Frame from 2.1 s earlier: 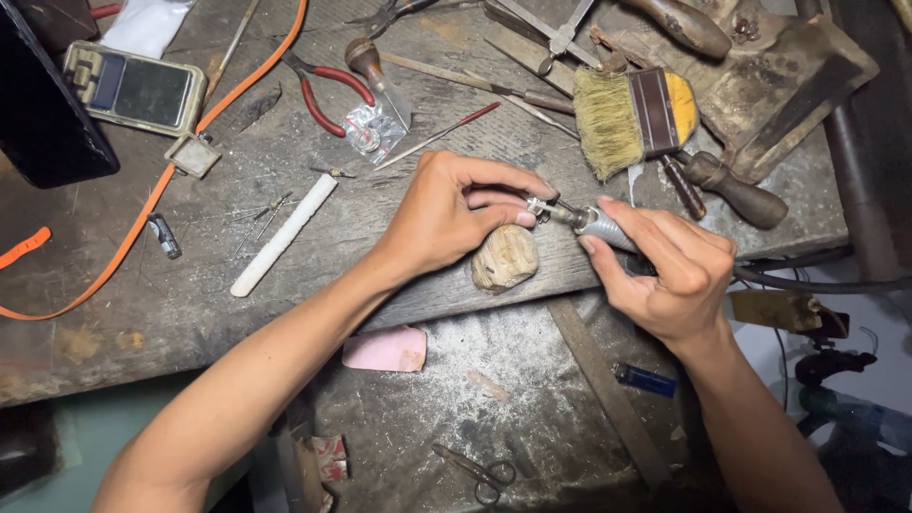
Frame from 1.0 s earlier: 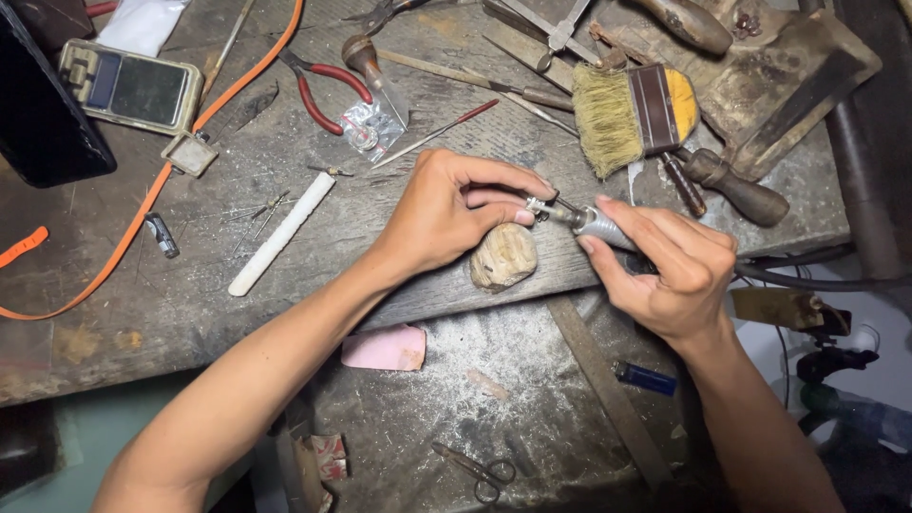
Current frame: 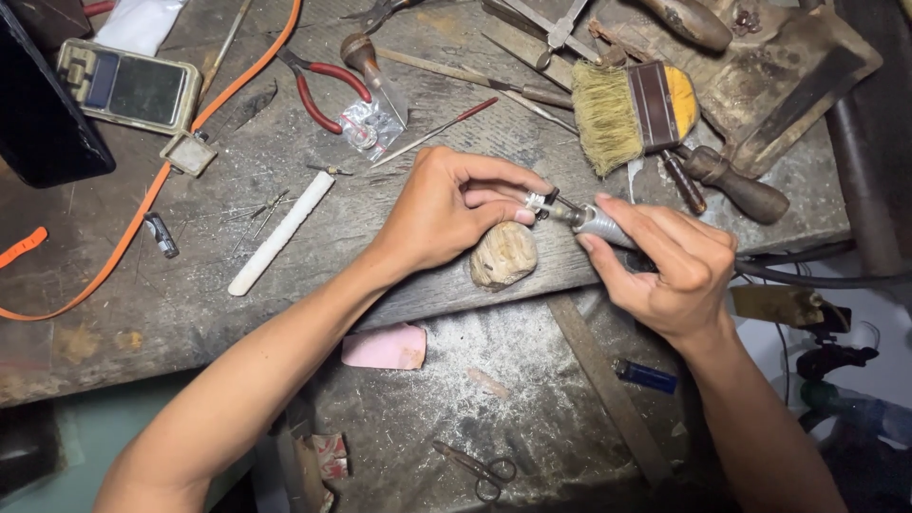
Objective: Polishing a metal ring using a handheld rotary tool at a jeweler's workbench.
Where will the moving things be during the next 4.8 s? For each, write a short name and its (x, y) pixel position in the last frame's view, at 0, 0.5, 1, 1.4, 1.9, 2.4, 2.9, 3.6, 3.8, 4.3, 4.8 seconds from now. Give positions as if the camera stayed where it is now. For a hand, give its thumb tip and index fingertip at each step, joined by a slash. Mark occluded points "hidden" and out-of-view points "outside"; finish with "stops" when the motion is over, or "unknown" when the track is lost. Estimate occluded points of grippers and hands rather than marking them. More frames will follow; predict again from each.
left hand: (530, 221)/(541, 181) (534, 217)/(541, 176) (529, 220)/(537, 175) (536, 207)/(539, 171) (519, 205)/(532, 183) (519, 215)/(529, 191) (522, 212)/(530, 193) (525, 215)/(535, 197) (525, 214)/(535, 196) (522, 221)/(534, 199) (517, 218)/(535, 195)
right hand: (583, 228)/(597, 201) (584, 228)/(595, 202) (596, 228)/(611, 204) (595, 223)/(610, 202) (592, 233)/(606, 211) (583, 243)/(590, 217) (581, 238)/(588, 212) (576, 241)/(585, 216) (577, 242)/(586, 214) stops

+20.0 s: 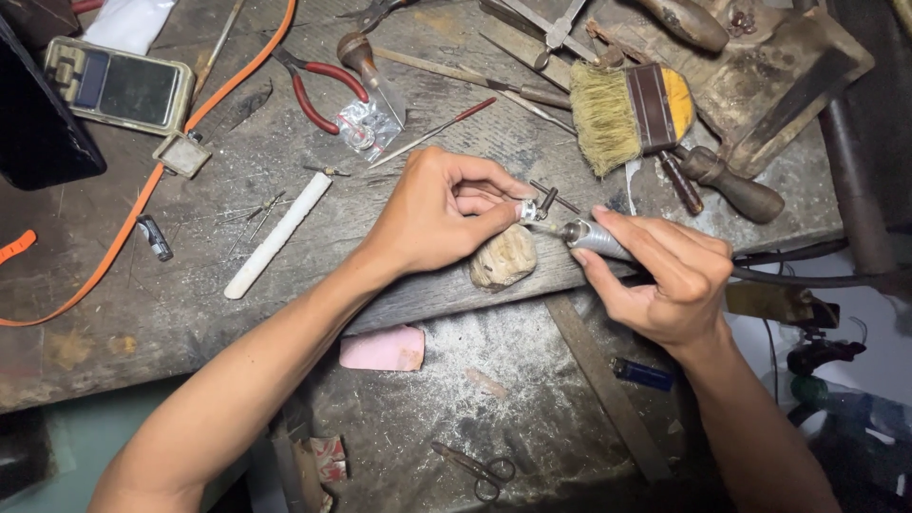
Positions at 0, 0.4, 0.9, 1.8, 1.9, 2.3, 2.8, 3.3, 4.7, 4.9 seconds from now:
silver metal ring: (527, 211) (527, 211) (523, 191) (514, 208) (516, 210) (531, 212) (513, 189) (495, 200) (527, 209) (526, 208)
silver rotary tool handpiece: (597, 239) (595, 244) (617, 226) (652, 211) (652, 211) (652, 211) (652, 211) (614, 223) (607, 238) (599, 241)
wide brush with yellow handle: (633, 114) (633, 114) (633, 114) (665, 127) (675, 125) (693, 141) (680, 138) (686, 119) stops
left hand: (518, 217)/(531, 194) (519, 216)/(532, 193) (520, 198)/(533, 175) (518, 219)/(514, 197) (519, 223)/(518, 198) (532, 222)/(530, 179) (516, 202)/(507, 160) (505, 212)/(497, 181) (534, 226)/(530, 182) (532, 226)/(530, 183)
right hand: (580, 244)/(594, 216) (579, 245)/(592, 219) (600, 225)/(622, 204) (646, 151)/(706, 84) (649, 154)/(711, 76) (689, 157)/(740, 118) (674, 153)/(724, 95) (607, 230)/(620, 201) (590, 237)/(594, 213) (589, 241)/(592, 216)

